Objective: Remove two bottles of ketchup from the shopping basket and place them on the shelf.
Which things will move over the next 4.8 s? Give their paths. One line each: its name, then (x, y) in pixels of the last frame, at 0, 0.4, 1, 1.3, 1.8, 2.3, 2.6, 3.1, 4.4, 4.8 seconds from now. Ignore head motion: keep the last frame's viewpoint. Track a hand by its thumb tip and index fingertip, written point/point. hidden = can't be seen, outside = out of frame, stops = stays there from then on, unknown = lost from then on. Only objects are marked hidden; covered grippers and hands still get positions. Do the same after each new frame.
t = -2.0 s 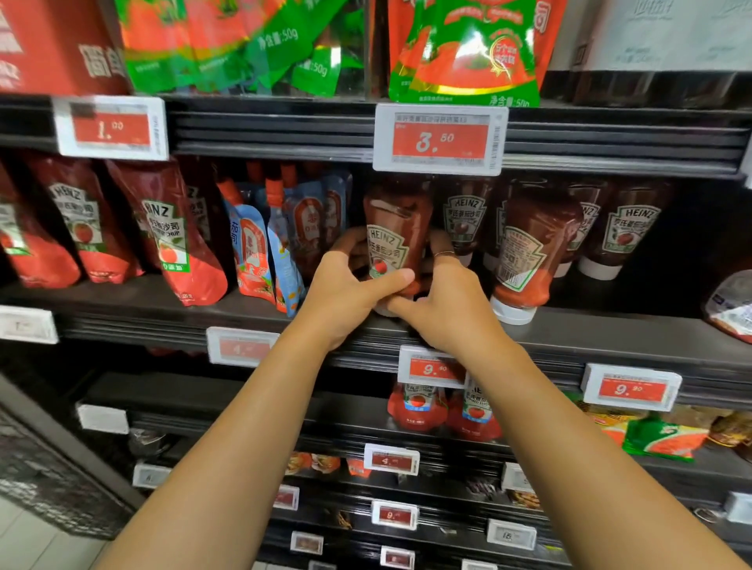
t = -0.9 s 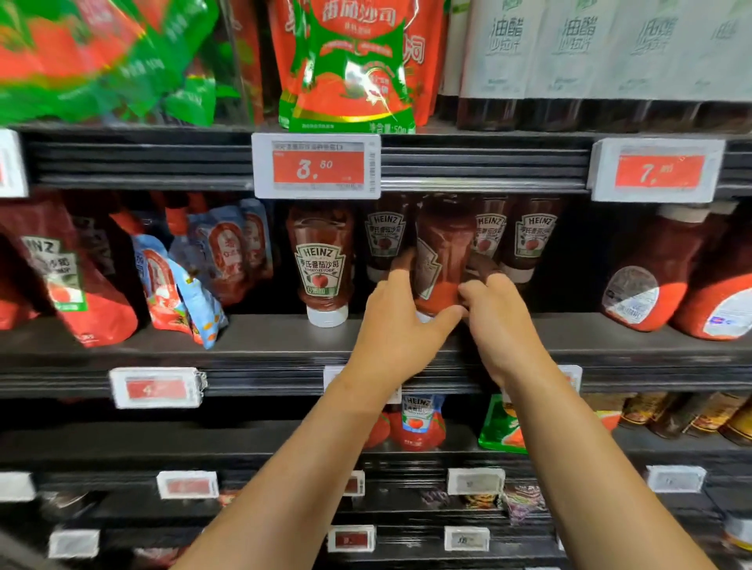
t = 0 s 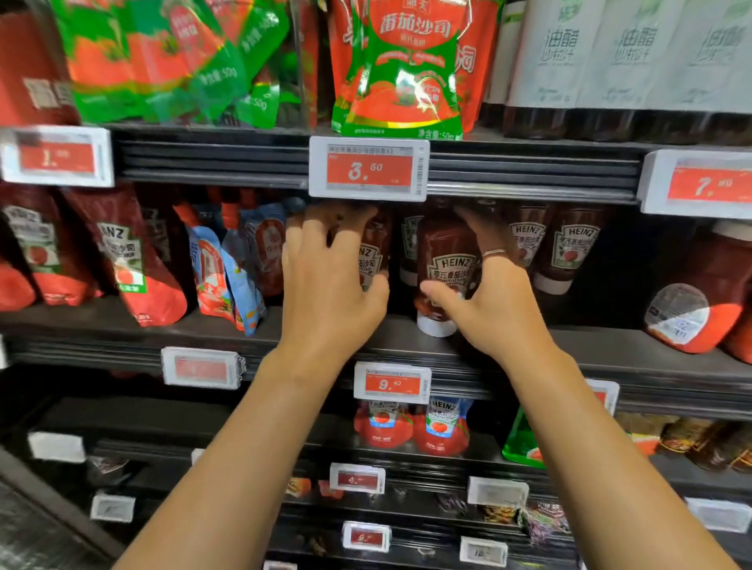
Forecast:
Heinz ketchup bottle with white cap: (448, 270) (420, 261) (412, 251) (413, 251) (405, 251) (408, 241) stops
left hand: (374, 274)/(351, 237) (343, 281)/(356, 213) (370, 273)/(333, 215) (375, 280)/(351, 243) (375, 283)/(348, 244) (357, 284)/(334, 258) (329, 310)/(323, 293) outside outside outside
right hand: (422, 285)/(453, 257) (419, 289)/(438, 226) (401, 272)/(452, 207) (393, 286)/(434, 247) (392, 287)/(426, 252) (482, 320)/(488, 315) (519, 385)/(519, 367) outside outside outside

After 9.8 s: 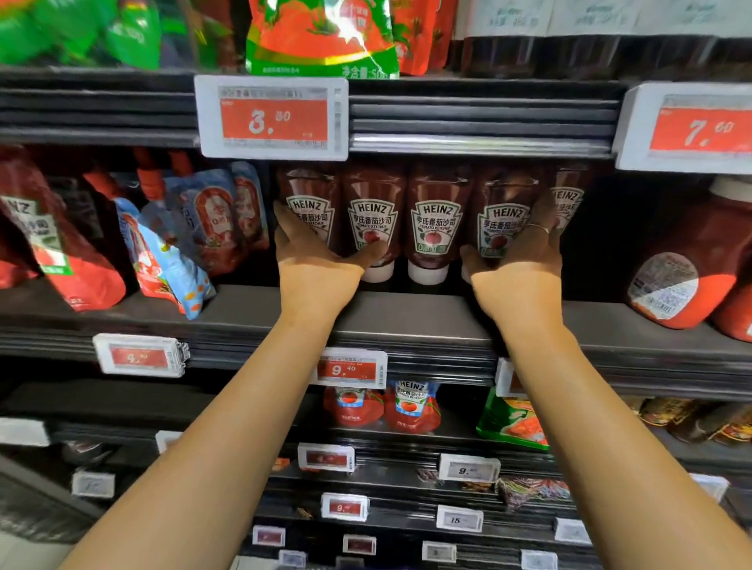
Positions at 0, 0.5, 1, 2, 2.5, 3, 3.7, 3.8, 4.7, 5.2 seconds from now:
Heinz ketchup bottle with white cap: hidden outside outside outside outside outside (264, 463) (310, 411) (405, 256) (409, 256)
Heinz ketchup bottle with white cap: hidden hidden outside outside outside outside outside outside (579, 269) (584, 258)
left hand: (382, 236)/(278, 201) (339, 257)/(298, 238) (194, 460)/(197, 439) outside outside outside (285, 445)/(281, 392) (344, 381)/(324, 334) (447, 244)/(398, 197) (548, 288)/(534, 245)
right hand: (466, 243)/(549, 195) (478, 253)/(554, 198) (351, 441)/(357, 412) outside outside outside (608, 557)/(593, 509) (707, 477)/(680, 415) (569, 235)/(574, 206) (570, 267)/(602, 245)

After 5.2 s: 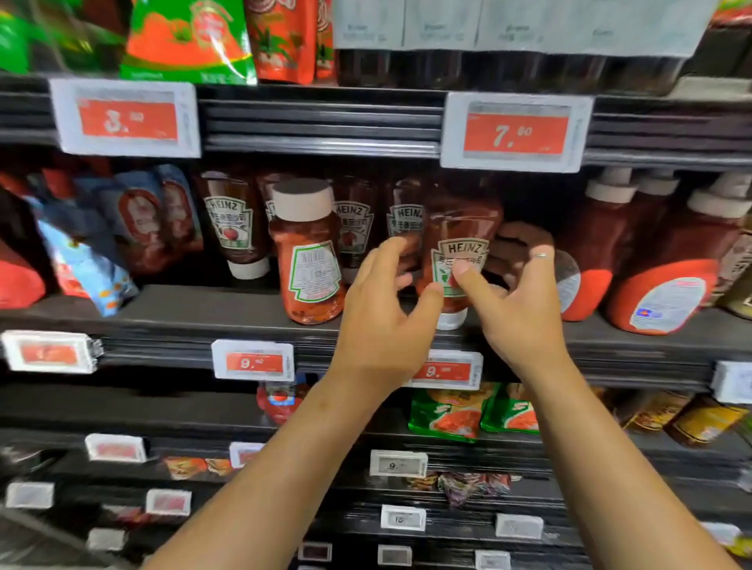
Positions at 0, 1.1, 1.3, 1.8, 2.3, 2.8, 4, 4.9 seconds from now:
Heinz ketchup bottle with white cap: (308, 253) (308, 253) (304, 253) (216, 261) (199, 257) (209, 244) (208, 236) (177, 246)
Heinz ketchup bottle with white cap: (458, 253) (465, 231) (465, 231) (465, 231) (465, 231) (465, 231) (465, 231) hidden
left hand: (434, 281)/(424, 242) (291, 266)/(287, 287) (274, 267)/(275, 270) (192, 263)/(214, 254) (205, 314)/(174, 235) (244, 305)/(221, 263) (216, 261)/(200, 251) (104, 379)/(100, 350)
right hand: (457, 262)/(491, 243) (428, 259)/(450, 237) (306, 297)/(328, 277) (205, 309)/(232, 271) (215, 267)/(234, 234) (178, 236)/(230, 220) (240, 268)/(254, 264) (217, 324)/(207, 294)

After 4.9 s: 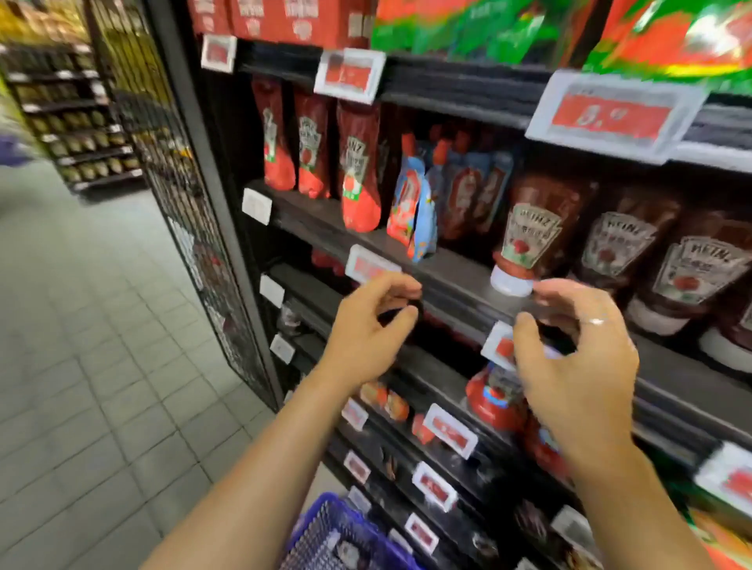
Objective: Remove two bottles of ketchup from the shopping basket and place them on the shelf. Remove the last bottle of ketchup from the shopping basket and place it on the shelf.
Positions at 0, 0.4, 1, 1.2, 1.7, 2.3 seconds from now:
Heinz ketchup bottle with white cap: (350, 555) (350, 555) (350, 555) (343, 554) (322, 551) (333, 485)
left hand: (407, 311)/(417, 288) (300, 487)/(307, 482) (347, 569)/(331, 559) (345, 543)/(334, 538) (323, 551)/(312, 547) (342, 510)/(347, 479)
right hand: (527, 314)/(535, 284) (399, 543)/(401, 535) outside (351, 563)/(359, 565) (344, 563)/(357, 550) (340, 473)/(381, 428)

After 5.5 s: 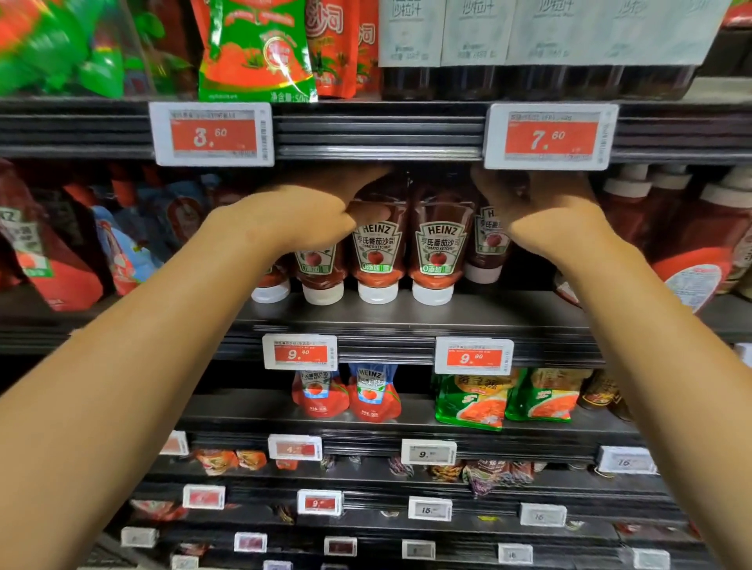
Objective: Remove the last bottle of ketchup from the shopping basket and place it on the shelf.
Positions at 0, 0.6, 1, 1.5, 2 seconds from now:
Heinz ketchup bottle with white cap: (269, 268) (266, 241) (262, 239) (256, 240) (240, 245)

